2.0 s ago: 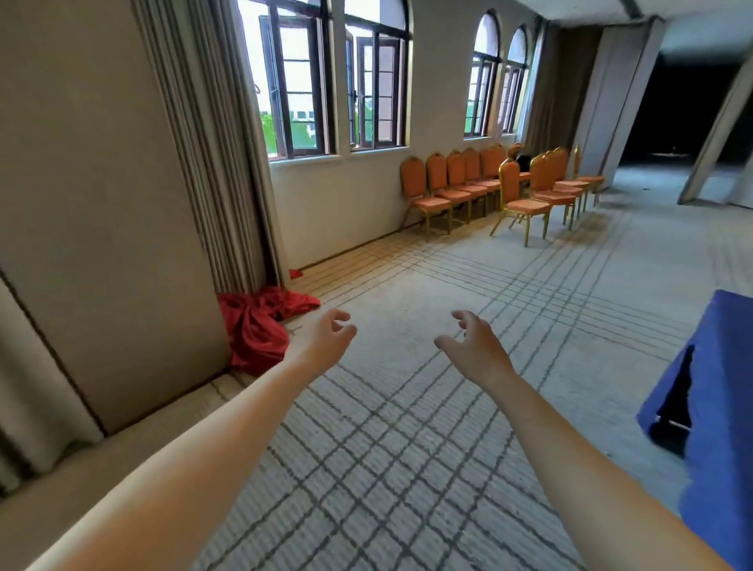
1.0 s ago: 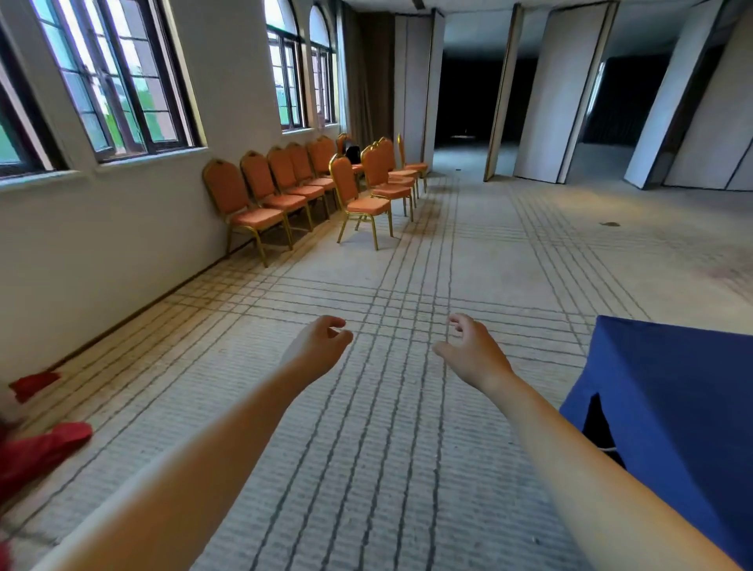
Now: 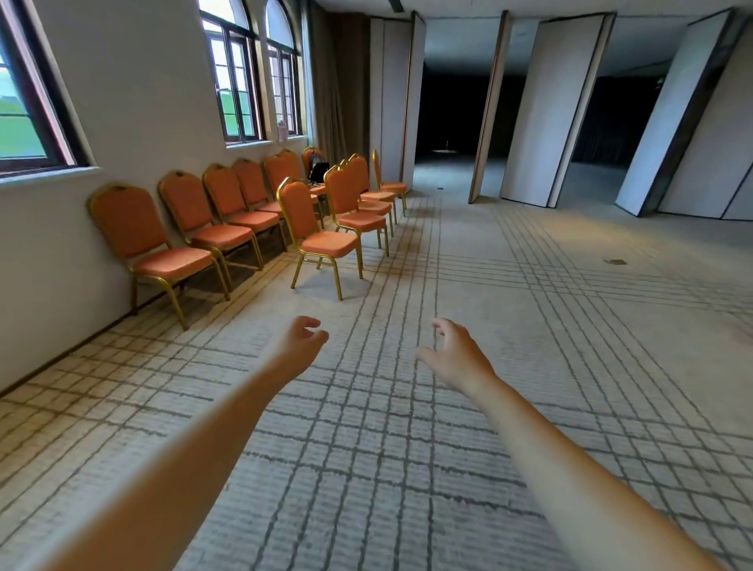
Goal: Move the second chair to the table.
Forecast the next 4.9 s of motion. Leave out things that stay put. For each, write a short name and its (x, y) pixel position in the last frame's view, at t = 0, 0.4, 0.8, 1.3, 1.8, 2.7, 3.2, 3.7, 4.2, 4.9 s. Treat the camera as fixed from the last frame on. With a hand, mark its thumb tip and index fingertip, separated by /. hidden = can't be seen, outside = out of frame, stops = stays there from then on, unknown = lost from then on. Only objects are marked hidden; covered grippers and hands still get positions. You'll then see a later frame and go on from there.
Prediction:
left hand: (325, 327)/(317, 319) (364, 257)/(357, 255) (383, 217)/(377, 217) (376, 191)/(375, 192) (368, 184)/(364, 185) (346, 178)/(342, 180) (336, 183)/(332, 186) (329, 193)/(326, 197) (327, 204)/(327, 209) (336, 233)/(339, 238)
right hand: (414, 344)/(430, 317) (422, 259)/(432, 247) (419, 214)/(424, 207) (399, 188)/(403, 184) (386, 182)/(388, 179) (359, 177)/(356, 176) (342, 180)/(336, 179) (332, 186)/(325, 187) (321, 196)/(313, 198) (312, 223)/(305, 227)

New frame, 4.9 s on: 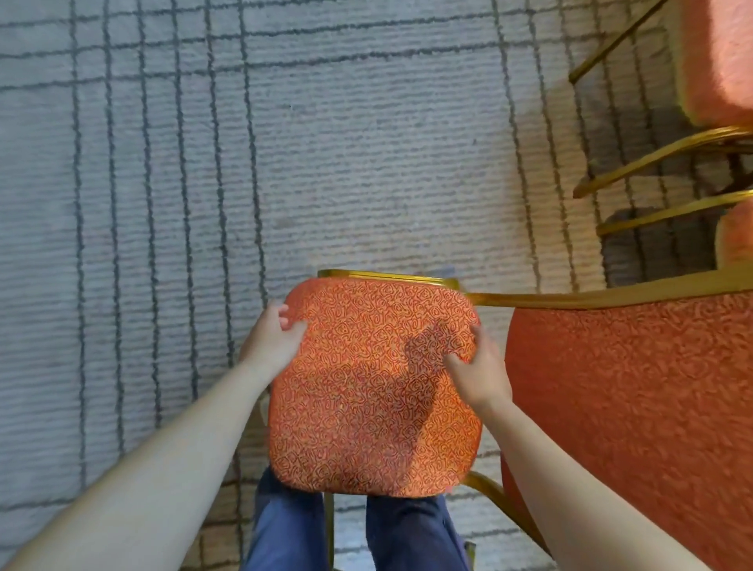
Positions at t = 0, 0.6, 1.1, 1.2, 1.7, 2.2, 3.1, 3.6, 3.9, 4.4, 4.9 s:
orange banquet chair with gold frame: (388, 383) (386, 379) (384, 374) (385, 372) (388, 371) (385, 351) (384, 349) (261, 12) outside outside outside
left hand: (304, 322)/(289, 310) (304, 312)/(288, 308) (307, 311)/(296, 320) (307, 312)/(298, 323) (301, 308)/(291, 323) (236, 254)/(230, 283) outside/(7, 160) outside outside outside outside
right hand: (449, 351)/(473, 322) (451, 332)/(469, 322) (450, 334)/(455, 339) (450, 333)/(455, 340) (453, 330)/(460, 334) (481, 271)/(487, 278) (651, 88)/(571, 176) outside outside outside outside

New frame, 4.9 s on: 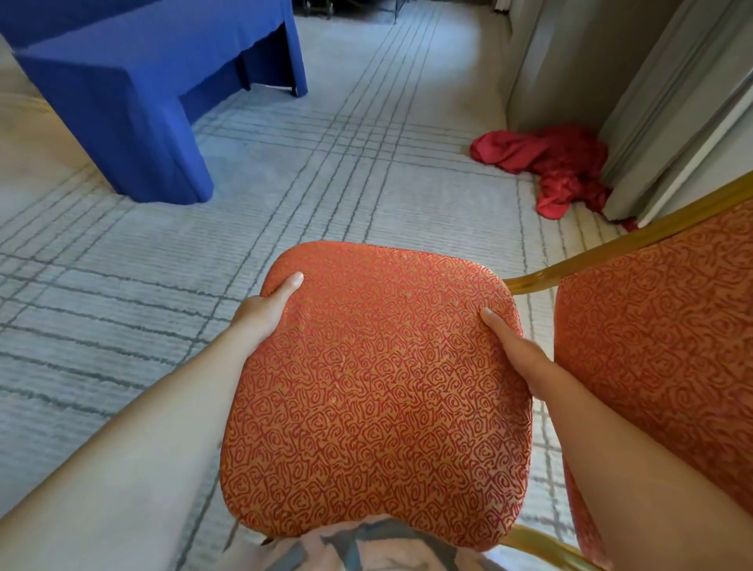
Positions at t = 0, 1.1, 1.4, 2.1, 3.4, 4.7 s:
orange banquet chair with gold frame: (398, 377) (388, 115) (379, 92) (381, 42) outside outside
left hand: (299, 268)/(281, 300) (332, 60)/(320, 96) (332, 43)/(322, 78) outside/(337, 26) outside outside
right hand: (481, 305)/(484, 333) (427, 70)/(432, 104) (413, 56)/(420, 88) (410, 11)/(416, 36) outside outside

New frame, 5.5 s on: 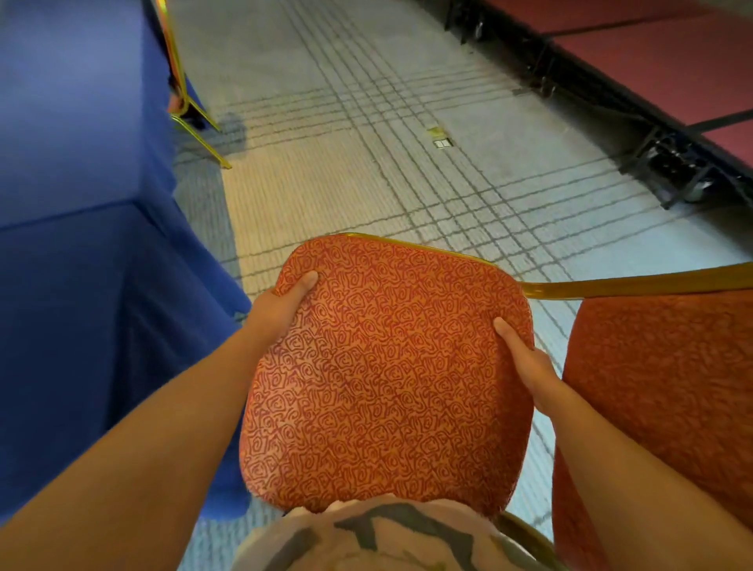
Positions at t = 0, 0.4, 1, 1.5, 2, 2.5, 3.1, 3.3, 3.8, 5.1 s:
orange banquet chair with gold frame: (406, 367) (373, 216) (344, 117) (300, 90) (269, 71) (274, 99) (287, 139) (286, 141) (291, 137) (291, 137)
left hand: (314, 268)/(302, 289) (287, 116)/(278, 150) (267, 44)/(263, 74) (230, 20)/(225, 50) (203, 10)/(201, 30) (218, 53)/(216, 70) (239, 104)/(239, 116) (237, 106)/(236, 120) (243, 104)/(235, 107) outside/(254, 10)
right hand: (495, 316)/(500, 333) (435, 151)/(444, 180) (377, 48)/(389, 81) (324, 32)/(337, 61) (288, 22)/(297, 41) (286, 54)/(297, 70) (296, 96)/(307, 110) (297, 99)/(306, 110) (293, 100)/(304, 98) (291, 8)/(294, 2)

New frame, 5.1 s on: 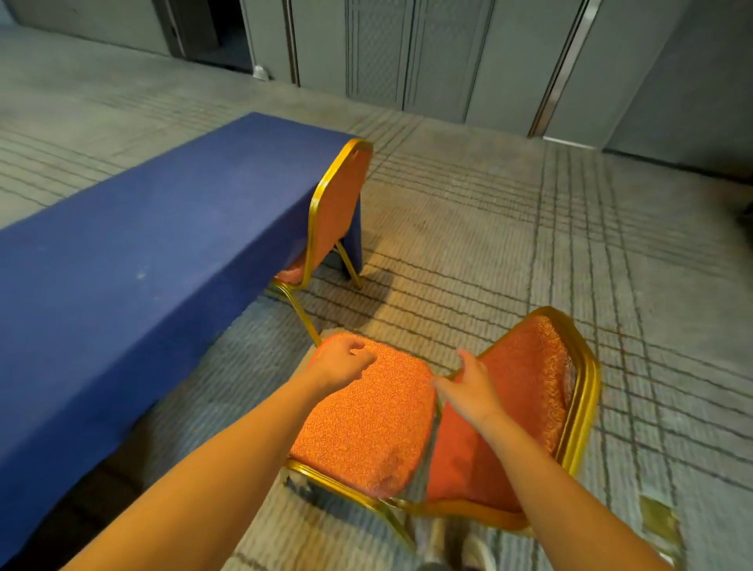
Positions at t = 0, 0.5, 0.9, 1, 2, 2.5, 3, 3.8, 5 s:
orange banquet chair with gold frame: (379, 421) (379, 421) (379, 421) (379, 421) (381, 412) (381, 408) (380, 399) (286, 340) (256, 295)
left hand: (374, 353)/(362, 345) (415, 362)/(397, 369) (418, 381)/(394, 387) (418, 389)/(394, 399) (454, 473)/(450, 501) (443, 466)/(442, 500) (435, 457)/(438, 487) (286, 369)/(287, 399) (210, 298)/(203, 322)
right hand: (432, 383)/(457, 352) (465, 361)/(465, 335) (476, 366)/(466, 344) (473, 366)/(462, 344) (474, 368)/(474, 362) (466, 361)/(474, 357) (461, 352)/(470, 349) (340, 296)/(352, 301) (254, 264)/(264, 268)

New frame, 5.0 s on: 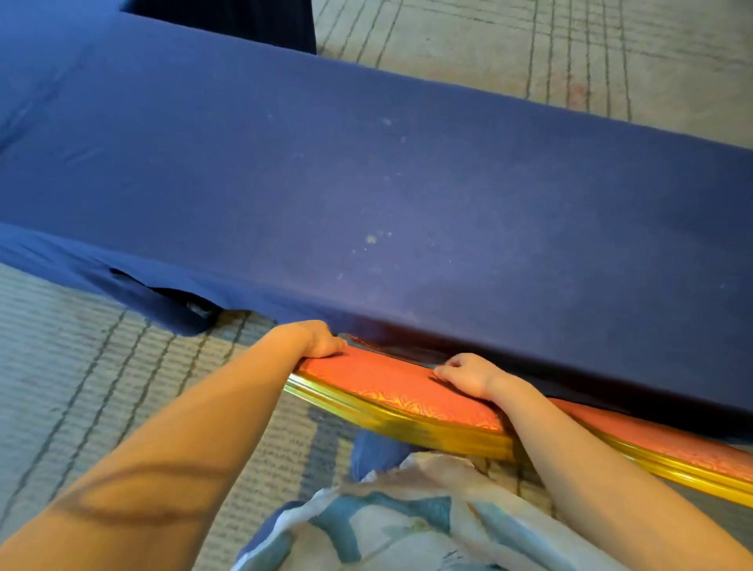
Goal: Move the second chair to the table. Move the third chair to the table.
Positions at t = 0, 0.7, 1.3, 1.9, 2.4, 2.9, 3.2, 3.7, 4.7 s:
orange banquet chair with gold frame: (394, 383) (318, 427) (318, 427) hidden hidden hidden hidden hidden hidden
left hand: (346, 343)/(324, 341) (145, 365)/(153, 371) outside outside outside outside outside outside outside
right hand: (432, 370)/(442, 379) (240, 356)/(257, 299) outside outside outside outside outside outside outside

